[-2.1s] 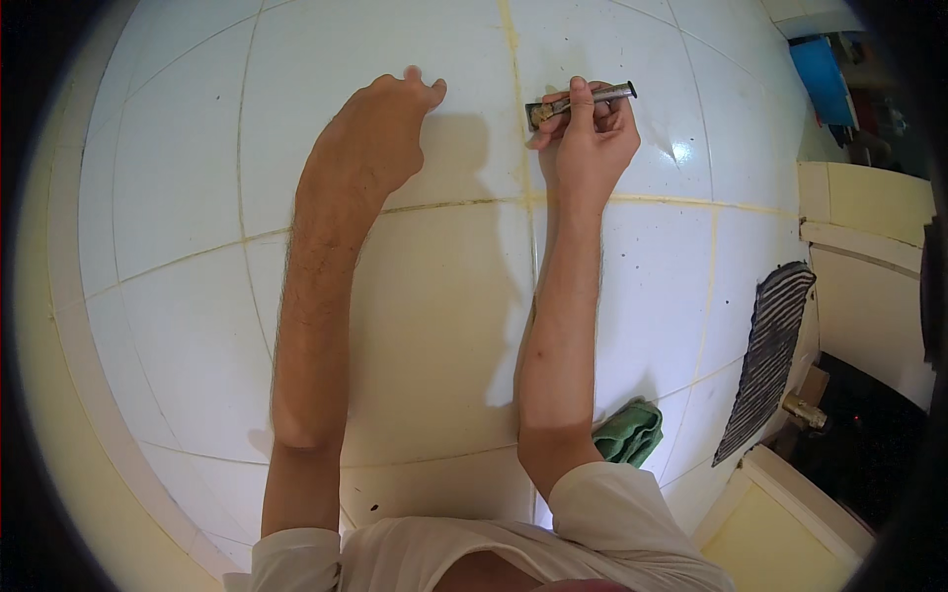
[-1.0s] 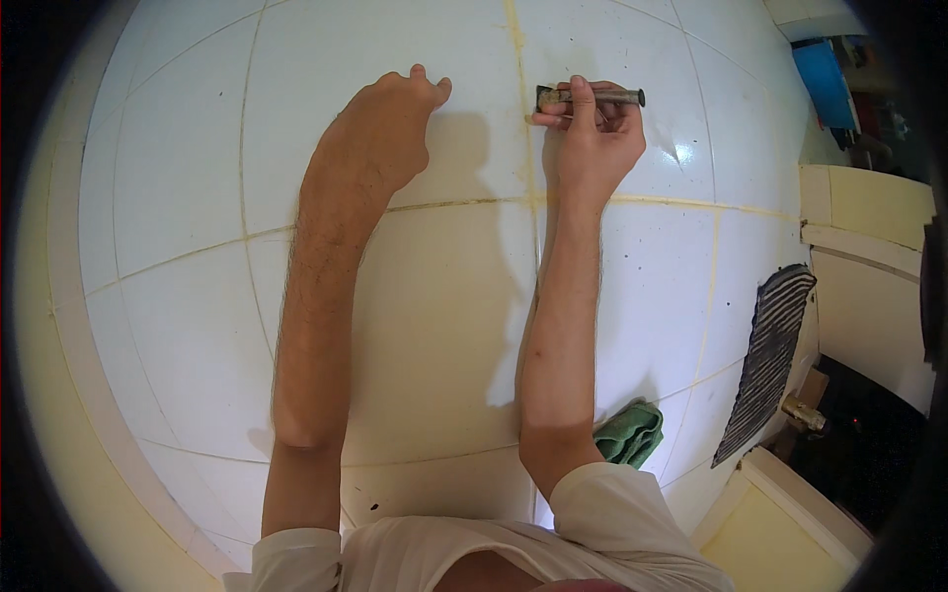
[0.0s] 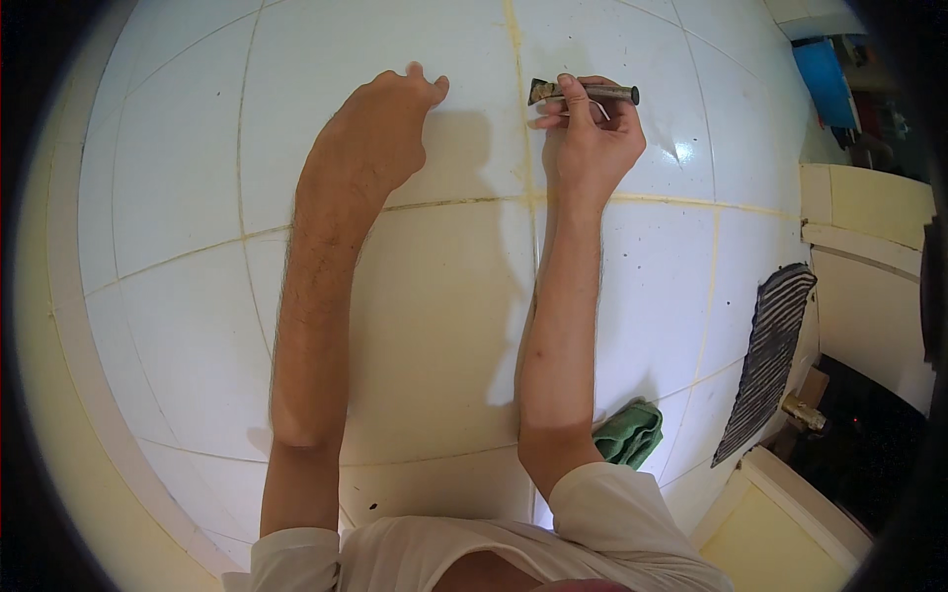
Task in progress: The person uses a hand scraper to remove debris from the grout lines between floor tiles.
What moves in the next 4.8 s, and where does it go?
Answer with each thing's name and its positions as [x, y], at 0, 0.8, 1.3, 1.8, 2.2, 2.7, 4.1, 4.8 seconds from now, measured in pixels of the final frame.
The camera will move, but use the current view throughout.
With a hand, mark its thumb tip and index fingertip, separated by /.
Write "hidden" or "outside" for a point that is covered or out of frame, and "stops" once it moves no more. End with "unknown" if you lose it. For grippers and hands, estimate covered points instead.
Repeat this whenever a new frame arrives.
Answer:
metal hand scraper: [585, 90] [572, 83] [530, 83] [530, 71] [538, 69] [527, 76] [558, 83] [565, 86]
right hand: [566, 77]/[576, 84] [570, 77]/[570, 75] [527, 86]/[536, 88] [542, 81]/[543, 81] [552, 80]/[555, 81] [541, 79]/[545, 82] [570, 75]/[570, 81] [576, 78]/[574, 81]

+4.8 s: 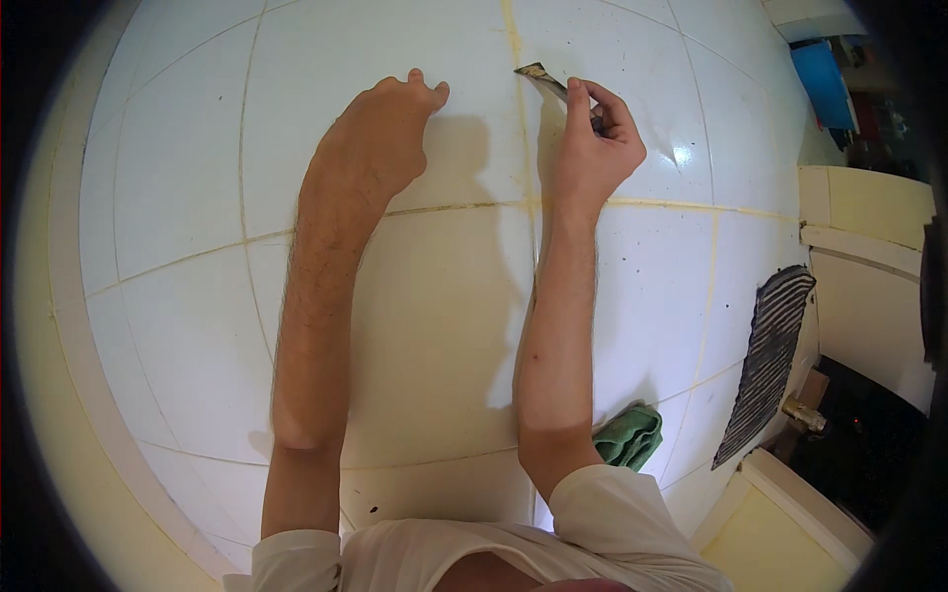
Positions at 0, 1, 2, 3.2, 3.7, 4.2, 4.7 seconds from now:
right hand: [572, 83]/[570, 87] [588, 88]/[588, 87] [586, 87]/[579, 87] [585, 86]/[580, 88] [583, 86]/[579, 88] [589, 92]/[579, 87] [590, 96]/[575, 90]

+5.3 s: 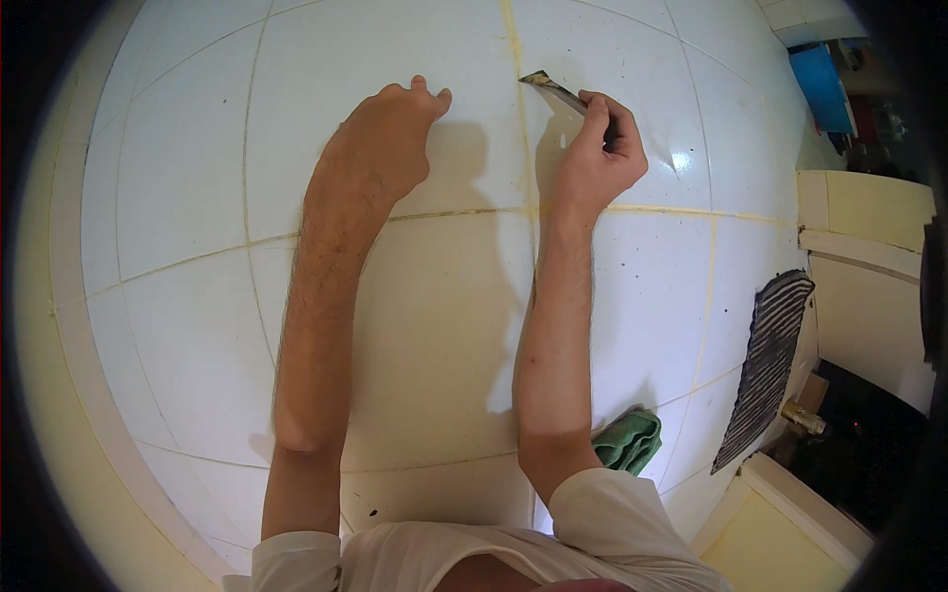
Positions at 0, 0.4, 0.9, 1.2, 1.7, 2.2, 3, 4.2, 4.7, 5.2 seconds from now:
metal hand scraper: [570, 101] [558, 97] [556, 105] [556, 104] [536, 101] [524, 98] [558, 77] [553, 69] stops
left hand: [399, 170]/[434, 99] [399, 168]/[432, 97] [436, 158]/[442, 96] [450, 154]/[448, 96] [463, 94]/[456, 58] [434, 97]/[442, 70] [459, 101]/[459, 65] [468, 105]/[469, 74] stops
right hand: [597, 102]/[582, 95] [583, 99]/[568, 94] [585, 102]/[569, 97] [574, 94]/[567, 93] [538, 89]/[541, 90] [513, 100]/[530, 86] [573, 89]/[554, 72] [571, 89]/[546, 71] [559, 70]/[553, 69] [563, 79]/[547, 69]

